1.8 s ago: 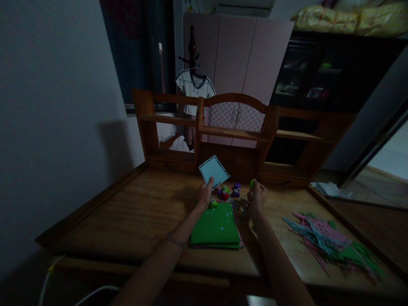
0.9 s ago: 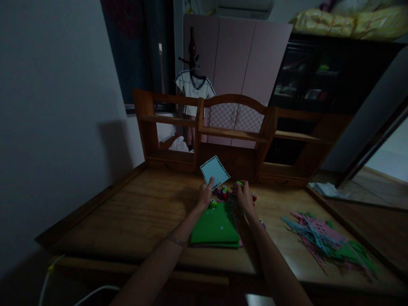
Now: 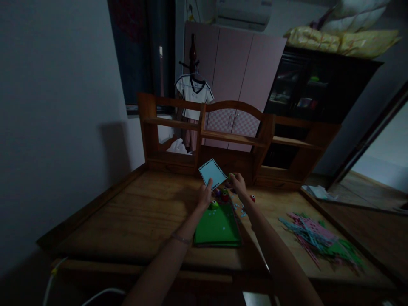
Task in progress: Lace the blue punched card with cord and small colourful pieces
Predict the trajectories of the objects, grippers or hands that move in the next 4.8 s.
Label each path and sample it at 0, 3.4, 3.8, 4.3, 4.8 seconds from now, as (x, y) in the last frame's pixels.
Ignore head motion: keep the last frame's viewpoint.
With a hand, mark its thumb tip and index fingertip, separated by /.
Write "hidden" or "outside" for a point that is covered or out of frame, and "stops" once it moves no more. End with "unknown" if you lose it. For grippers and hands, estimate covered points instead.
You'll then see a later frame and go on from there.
light blue punched card: (213, 174) (217, 174) (222, 176) stops
small green craft punch: (229, 178) (244, 191) (250, 182) (236, 186) (235, 187)
left hand: (211, 179)/(216, 187) (215, 180)/(220, 191) (220, 181)/(224, 194) (225, 183)/(225, 186) (227, 186)/(225, 187)
right hand: (231, 174)/(231, 175) (250, 188)/(252, 185) (249, 184)/(250, 184) (236, 187)/(235, 184) (233, 192)/(231, 188)

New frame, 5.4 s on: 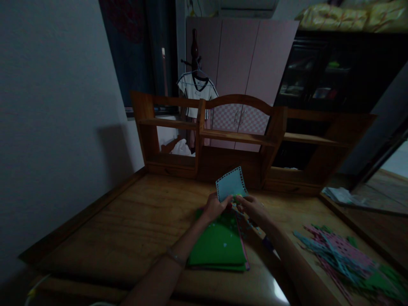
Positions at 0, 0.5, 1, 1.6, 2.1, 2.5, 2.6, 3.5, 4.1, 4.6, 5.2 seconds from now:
light blue punched card: (231, 184) (230, 185) (230, 184) (230, 185) (230, 185) (228, 183) (222, 181) stops
small green craft punch: (238, 199) (237, 201) (237, 202) (236, 203) (238, 203) (238, 201) (240, 199) (244, 196) (247, 194) (247, 193) (252, 190)
left hand: (231, 197)/(232, 195) (231, 198)/(232, 195) (231, 198)/(232, 197) (231, 199)/(232, 197) (233, 199)/(233, 195) (229, 195)/(230, 193) (226, 192)/(226, 191) stops
right hand: (238, 197)/(240, 208) (238, 196)/(236, 202) (238, 197)/(236, 203) (239, 197)/(238, 204) (238, 198)/(239, 206) (238, 195)/(237, 202) (241, 192)/(237, 201) (246, 187)/(240, 198) (250, 185)/(241, 196) (252, 185)/(242, 196) (251, 189)/(251, 190)

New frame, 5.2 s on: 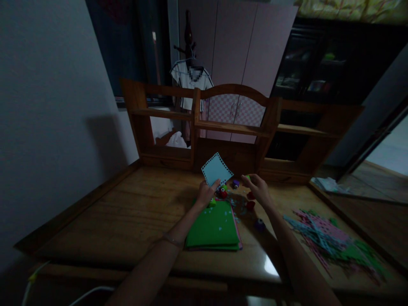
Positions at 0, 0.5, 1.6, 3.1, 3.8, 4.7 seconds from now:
small green craft punch: (247, 178) (242, 183) (247, 186) (248, 187) (247, 186) (245, 189)
right hand: (246, 178)/(246, 179) (239, 183)/(240, 186) (248, 186)/(247, 184) (249, 189)/(247, 186) (249, 190)/(246, 188) (253, 178)/(254, 170)

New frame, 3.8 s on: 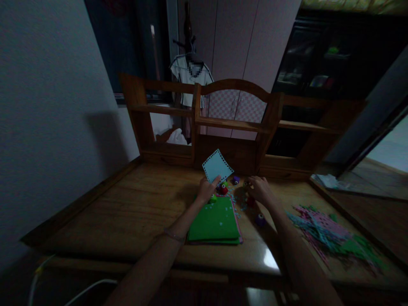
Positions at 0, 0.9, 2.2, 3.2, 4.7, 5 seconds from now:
light blue punched card: (217, 167) (215, 165) (201, 161) (217, 166) stops
small purple craft punch: (261, 220) (261, 220) (266, 211) (240, 173) (226, 181) (226, 182)
left hand: (220, 177)/(220, 177) (217, 174)/(218, 177) (205, 167)/(210, 174) (217, 173)/(218, 176) (218, 175)/(215, 173) (219, 175)/(216, 173)
right hand: (249, 186)/(246, 184) (253, 175)/(254, 167) (263, 214)/(263, 211) (241, 173)/(239, 169) (225, 185)/(225, 179) (227, 183)/(226, 180)

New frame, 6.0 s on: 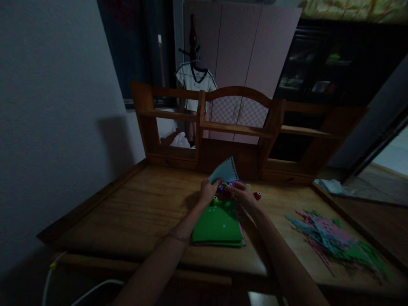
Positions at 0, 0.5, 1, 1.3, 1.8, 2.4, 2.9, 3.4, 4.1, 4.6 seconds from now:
right hand: (230, 187)/(229, 186) (229, 188)/(228, 186) (228, 189)/(227, 187) (228, 189)/(227, 187) (227, 191)/(226, 186) (228, 191)/(227, 187) (228, 189)/(227, 189) (230, 188)/(228, 186) (233, 183)/(232, 185) (236, 181)/(233, 185)

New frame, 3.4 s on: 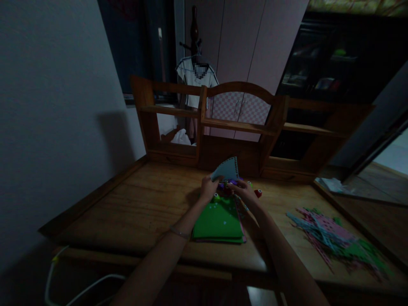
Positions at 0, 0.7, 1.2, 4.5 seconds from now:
right hand: (231, 185)/(229, 183) (235, 180)/(233, 182) (238, 178)/(235, 183) unknown

